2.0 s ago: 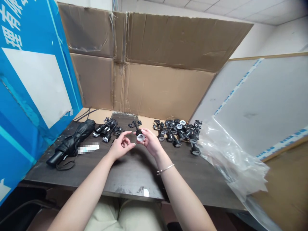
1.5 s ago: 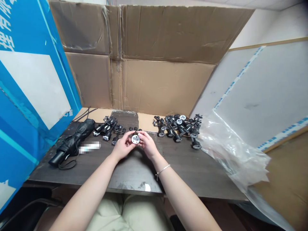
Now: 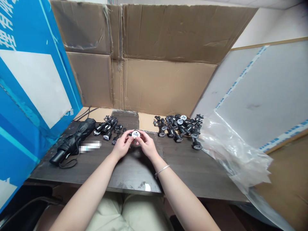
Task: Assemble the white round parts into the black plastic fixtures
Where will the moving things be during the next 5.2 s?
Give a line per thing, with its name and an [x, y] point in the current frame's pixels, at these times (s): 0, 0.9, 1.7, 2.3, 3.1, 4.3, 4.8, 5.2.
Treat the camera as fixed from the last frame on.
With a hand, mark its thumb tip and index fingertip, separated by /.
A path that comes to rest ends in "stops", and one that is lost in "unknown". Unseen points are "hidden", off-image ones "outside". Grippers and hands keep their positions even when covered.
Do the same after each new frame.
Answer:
left hand: [133, 137]/[134, 132] [133, 138]/[133, 133] [132, 137]/[132, 134] [130, 137]/[133, 132] [130, 136]/[134, 133] [133, 138]/[135, 132] [134, 137]/[138, 136] [134, 137]/[137, 138]
right hand: [135, 138]/[135, 132] [135, 139]/[134, 131] [136, 137]/[134, 132] [135, 138]/[133, 133] [132, 141]/[133, 134] [132, 143]/[131, 135] stops

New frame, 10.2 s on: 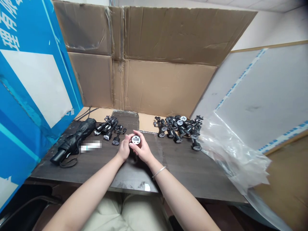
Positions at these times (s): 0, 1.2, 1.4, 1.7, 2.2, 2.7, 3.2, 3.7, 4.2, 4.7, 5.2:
black plastic fixture: [136, 140] [134, 134] [134, 136] [134, 140] [131, 138] [127, 137] [128, 135] [155, 123] [188, 120] [191, 120] [193, 126]
white round part: [136, 140] [137, 139] [134, 141] [130, 147] [127, 144] hidden hidden hidden hidden hidden hidden
black plastic fixture with white insert: [118, 136] [118, 136] [118, 136] [118, 136] [118, 136] [118, 136] [119, 132] [148, 122] [182, 117] [184, 118] [183, 119]
black plastic fixture: hidden hidden hidden [103, 124] [103, 123] [100, 117] [100, 119] [100, 120] [100, 121] [101, 121] [104, 118]
left hand: [127, 134]/[137, 135] [120, 129]/[121, 128] [107, 125]/[108, 123] [101, 127]/[98, 126] [103, 124]/[98, 125] [98, 122]/[95, 122] [97, 126]/[96, 124] [97, 126]/[95, 124] [98, 127]/[96, 125] [98, 127]/[96, 124] [103, 121]/[101, 119]
right hand: [130, 144]/[133, 132] [133, 142]/[135, 134] [131, 145]/[133, 136] [128, 151]/[129, 142] [127, 147]/[126, 139] [114, 148]/[119, 134] [114, 144]/[116, 139] [146, 134]/[146, 128] [182, 126]/[182, 122] [190, 123]/[189, 116] [147, 134]/[144, 130]

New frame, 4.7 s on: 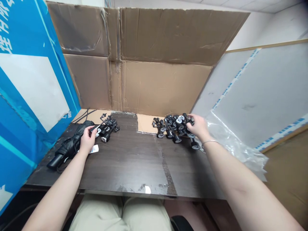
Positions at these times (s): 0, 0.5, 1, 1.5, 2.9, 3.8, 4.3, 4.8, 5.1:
black plastic fixture: [189, 120] [191, 127] hidden hidden hidden hidden hidden hidden hidden
black plastic fixture: [99, 124] [102, 121] [130, 124] [130, 133] [137, 134] stops
white round part: [97, 135] [97, 135] [97, 135] [97, 135] [95, 135] [132, 139] [133, 139] stops
left hand: [96, 130]/[94, 127] [100, 124]/[98, 121] [126, 128]/[124, 123] [131, 138]/[127, 129] [99, 137]/[95, 137] [132, 143]/[132, 135] [133, 142]/[135, 134] stops
right hand: [188, 123]/[187, 116] [145, 135]/[143, 132] [139, 141]/[138, 132] [136, 142]/[137, 133] [134, 143]/[135, 136] [136, 143]/[136, 131] [136, 145]/[133, 133] [134, 143]/[134, 134] [135, 142]/[133, 135]

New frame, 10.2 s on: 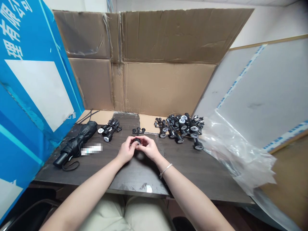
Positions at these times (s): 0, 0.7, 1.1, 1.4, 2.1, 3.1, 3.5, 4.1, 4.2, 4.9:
black plastic fixture: [138, 136] [138, 137] [138, 137] [138, 137] [140, 132] [152, 126] stops
white round part: [138, 144] [137, 142] [136, 143] [136, 143] [143, 136] hidden hidden hidden hidden hidden
left hand: [137, 142]/[137, 140] [134, 139]/[136, 139] [135, 139]/[136, 139] [135, 140]/[136, 139] [129, 136]/[130, 133] [100, 132]/[103, 124] [102, 131]/[108, 126] [102, 131]/[105, 126] [103, 131]/[105, 126] [106, 131]/[109, 124]
right hand: [136, 147]/[134, 138] [138, 140]/[134, 136] [139, 140]/[134, 136] [139, 140]/[134, 136] [139, 139]/[140, 130] [150, 135]/[155, 127] [148, 135]/[149, 130] [148, 136]/[148, 131] stops

